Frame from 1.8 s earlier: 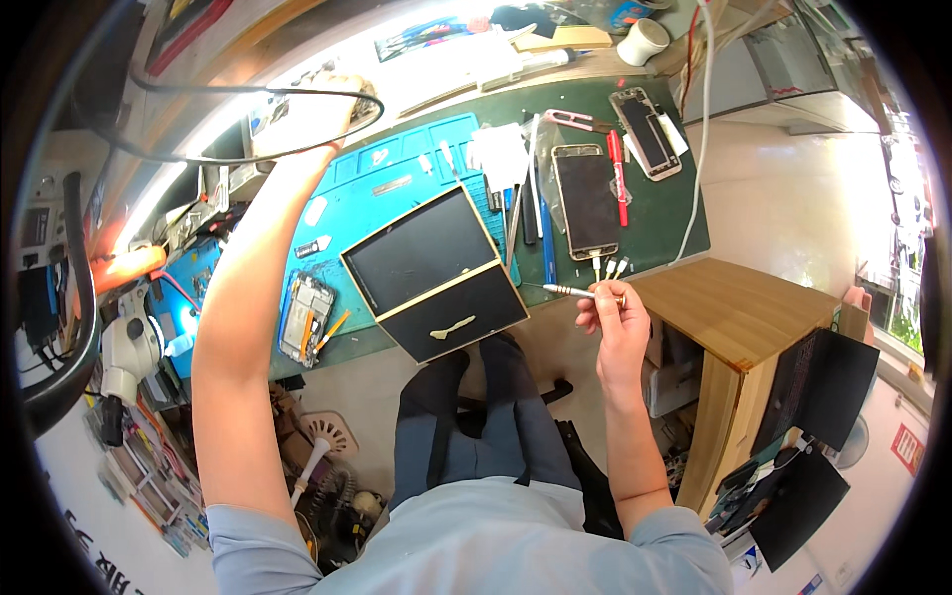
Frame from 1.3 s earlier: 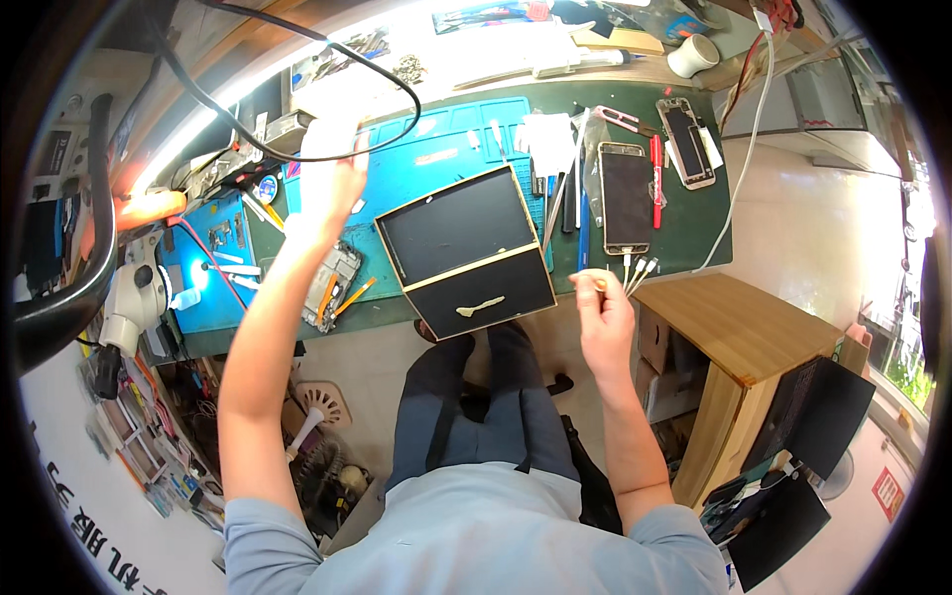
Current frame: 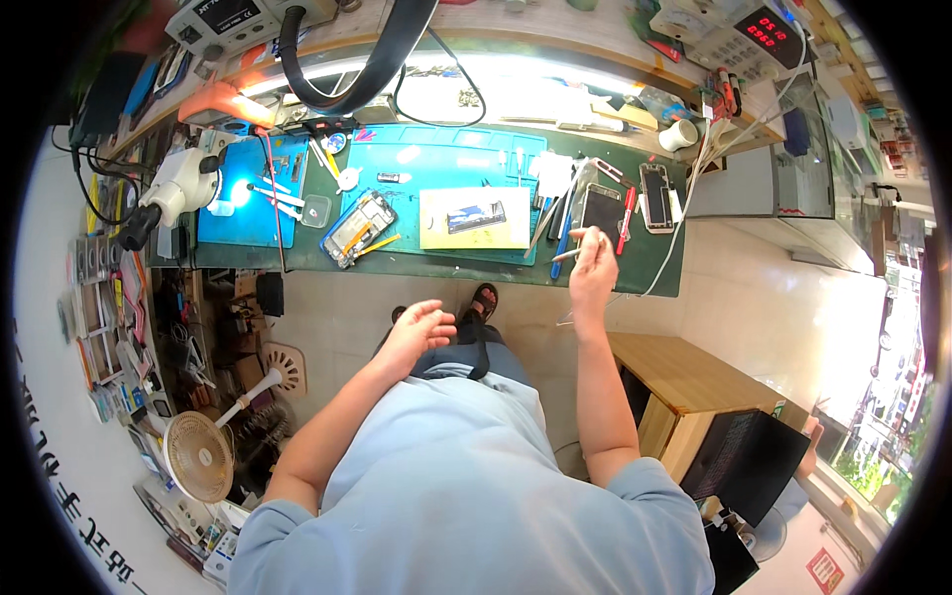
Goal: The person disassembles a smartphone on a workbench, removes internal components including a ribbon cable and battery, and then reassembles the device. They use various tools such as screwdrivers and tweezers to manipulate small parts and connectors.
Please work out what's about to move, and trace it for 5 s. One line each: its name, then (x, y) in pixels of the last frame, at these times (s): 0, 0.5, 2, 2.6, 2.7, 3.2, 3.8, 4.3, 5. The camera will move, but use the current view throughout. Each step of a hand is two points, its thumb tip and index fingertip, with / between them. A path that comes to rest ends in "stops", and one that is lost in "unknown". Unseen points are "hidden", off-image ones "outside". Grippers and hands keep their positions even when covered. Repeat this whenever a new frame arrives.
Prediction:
green hinged cardboard box: (474, 217) (474, 217) (474, 217) (474, 217) (474, 217) (474, 217) (474, 217) (474, 217) (446, 226)
silver precision screwdriver: (570, 254) (537, 190) hidden hidden hidden hidden hidden hidden hidden
grey phone frame with orange ribbon: (360, 228) (360, 228) (350, 297) (309, 318) (308, 314) (379, 301) (454, 275) (465, 254) (371, 241)
blue phone back cover: (347, 223) (347, 223) (337, 288) (294, 311) (295, 305) (371, 293) (451, 266) (465, 243) (366, 250)
loose orange ribbon cable: (378, 245) (378, 245) (383, 292) (349, 284) (356, 276) hidden hidden hidden hidden
left hand: (437, 310)/(439, 303) (392, 317)/(380, 297) (386, 327)/(332, 303) (316, 330)/(321, 314) (318, 325)/(324, 306) (376, 317)/(383, 292) (437, 301)/(442, 274) (449, 274)/(454, 253) (380, 245)/(371, 244)
right hand: (584, 231)/(573, 232) (535, 217)/(544, 203) (371, 308)/(372, 299) (337, 310)/(342, 301) (346, 300)/(350, 295) (599, 210)/(595, 210) (690, 104)/(692, 103) (481, 297)/(482, 288) (459, 272)/(459, 212)

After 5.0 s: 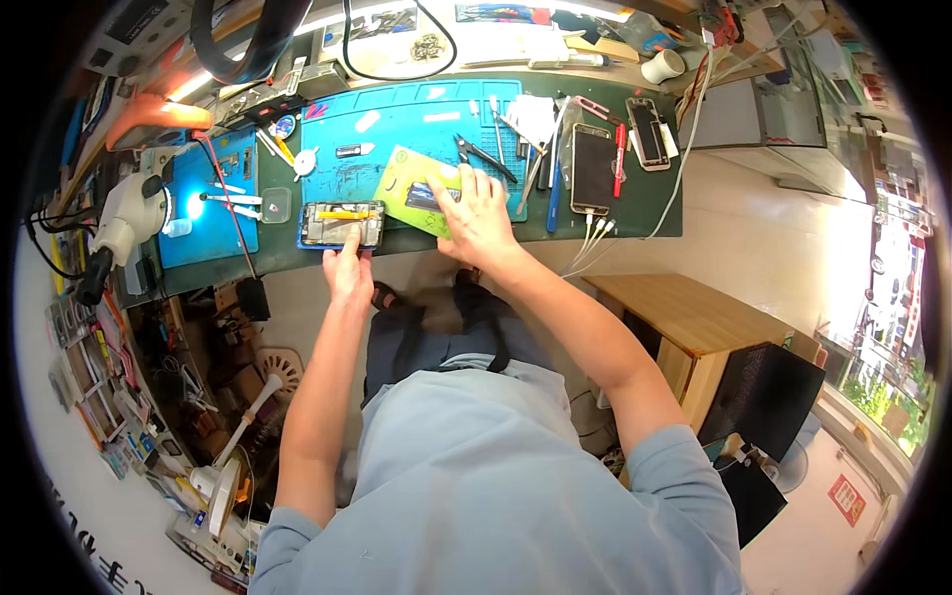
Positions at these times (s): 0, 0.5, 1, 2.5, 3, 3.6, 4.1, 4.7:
green hinged cardboard box: (422, 193) (520, 114) (585, 123) stops
grey phone frame with orange ribbon: (342, 225) (359, 213) stops
blue phone back cover: (338, 237) (362, 230) stops
flat metal pry tool: (498, 134) (498, 134) (498, 134) (498, 134) (498, 134) (507, 170) (414, 230) (398, 206)
left hand: (353, 227)/(343, 227) (360, 239)/(358, 249) (373, 217)/(372, 192) (372, 209)/(372, 196) stops
right hand: (445, 240)/(435, 175) (514, 158)/(543, 106) (551, 187)/(568, 172) (532, 199)/(542, 196) (510, 157)/(521, 157) (517, 160)/(505, 138) (404, 231)/(405, 222) (398, 206)/(399, 200)

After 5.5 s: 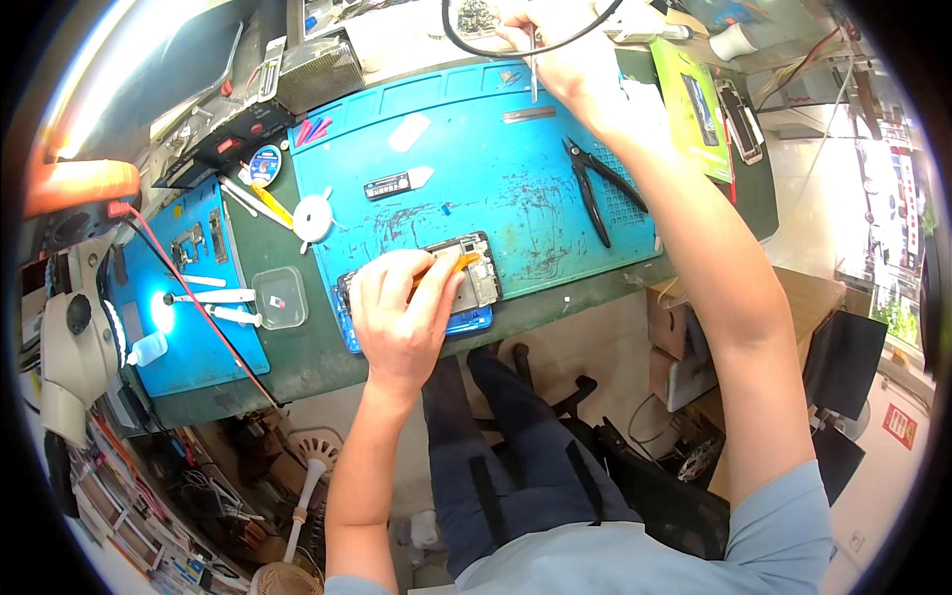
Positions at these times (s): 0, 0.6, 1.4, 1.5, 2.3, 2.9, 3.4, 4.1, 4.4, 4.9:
flat metal pry tool: (534, 62) (492, 108) (451, 116) (456, 112) (471, 100) (482, 90) (483, 86) (484, 84) (474, 93) (537, 124)
right hand: (520, 31)/(518, 17) (483, 96)/(475, 82) (443, 118)/(450, 108) (448, 118)/(451, 106) outside (458, 108)/(460, 93) (462, 105)/(463, 95) (468, 101)/(470, 92) (458, 110)/(467, 100) outside

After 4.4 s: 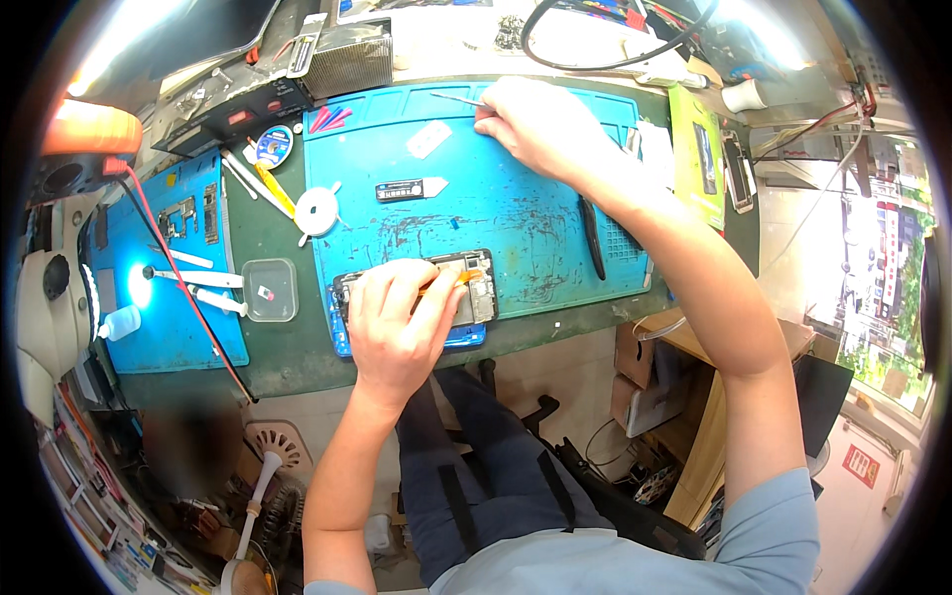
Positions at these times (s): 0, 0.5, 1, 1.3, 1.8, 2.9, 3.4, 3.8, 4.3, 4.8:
flat metal pry tool: (500, 110) (559, 154) (622, 210) (642, 357) (596, 312) (551, 285) (552, 310) (544, 308) (544, 313) (545, 339)
left hand: (452, 289)/(453, 270) (452, 291)/(450, 271) (433, 387)/(424, 370) (446, 437)/(446, 418) (450, 483)/(447, 460) (407, 387)/(407, 385) (360, 318)/(344, 292) (357, 317)/(346, 301) (393, 323)/(389, 298) (437, 303)/(454, 274)
right hand: (482, 125)/(491, 116) (523, 16)/(528, 9) (603, 201)/(609, 190) (640, 345)/(619, 304) (655, 341)/(583, 295) (530, 270)/(528, 242) (537, 294)/(532, 270) (530, 293)/(526, 272) (531, 302)/(528, 283) (532, 319)/(525, 314)

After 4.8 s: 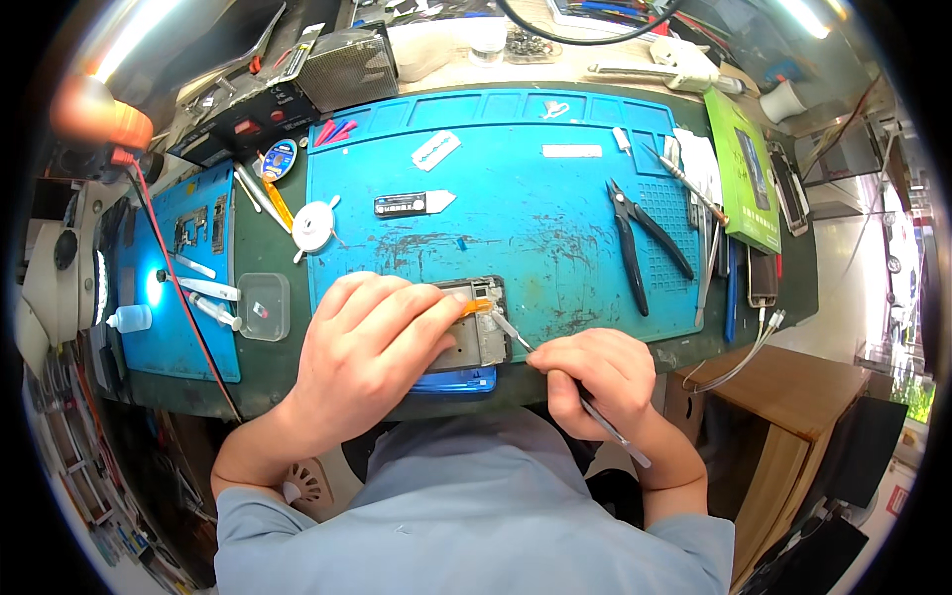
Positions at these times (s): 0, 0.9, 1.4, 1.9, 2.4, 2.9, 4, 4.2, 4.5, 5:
grey phone frame with orange ribbon: (424, 324) (425, 324) (425, 324) (423, 324) (421, 322) (421, 327) (433, 334) (495, 268) (540, 237) (523, 244)
blue phone back cover: (443, 381) (443, 381) (443, 381) (443, 381) (443, 381) (443, 381) (443, 381) (443, 381) (443, 381) (396, 345)
flat metal pry tool: (571, 390) (568, 392) (570, 390) (569, 388) (567, 388) (573, 390) (630, 337) (669, 345) (685, 359) (640, 374)
left hand: (441, 340)/(458, 303) (436, 328)/(455, 305) (436, 317)/(451, 305) (433, 326)/(452, 303) (457, 342)/(455, 307) (474, 383)/(457, 293) (457, 395)/(509, 340) (516, 380)/(575, 360) (500, 312)/(559, 313) (425, 394)/(434, 299)
right hand: (558, 365)/(547, 357) (547, 364)/(546, 364) (547, 360)/(549, 361) (533, 367)/(543, 360) (537, 369)/(544, 362) (552, 378)/(553, 371) (601, 323)/(614, 299) (652, 321)/(661, 298) (662, 333)/(671, 314) (596, 361)/(591, 348)

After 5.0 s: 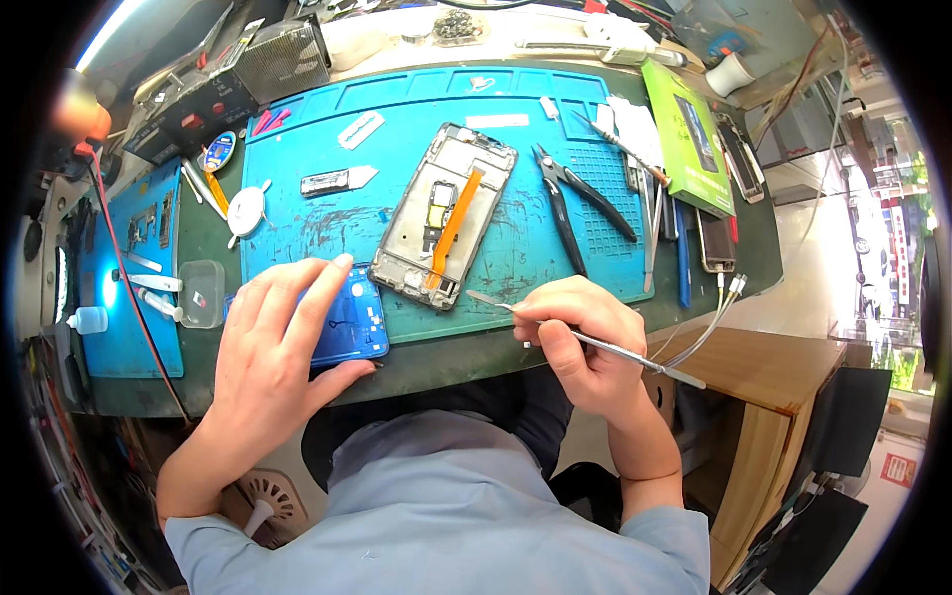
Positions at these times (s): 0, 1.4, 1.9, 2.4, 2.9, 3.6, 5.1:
blue phone back cover: (324, 324) (280, 314) stops
flat metal pry tool: (583, 338) (547, 336) (544, 335) (535, 343) (539, 342) (517, 355) (500, 368)
left hand: (359, 378)/(355, 268) (425, 361)/(411, 283) unknown
right hand: (531, 325)/(525, 313) (473, 332)/(478, 307) (480, 341)/(479, 310) (486, 346)/(475, 313) (491, 351)/(473, 310) (495, 353)/(474, 317) (489, 359)/(464, 319)

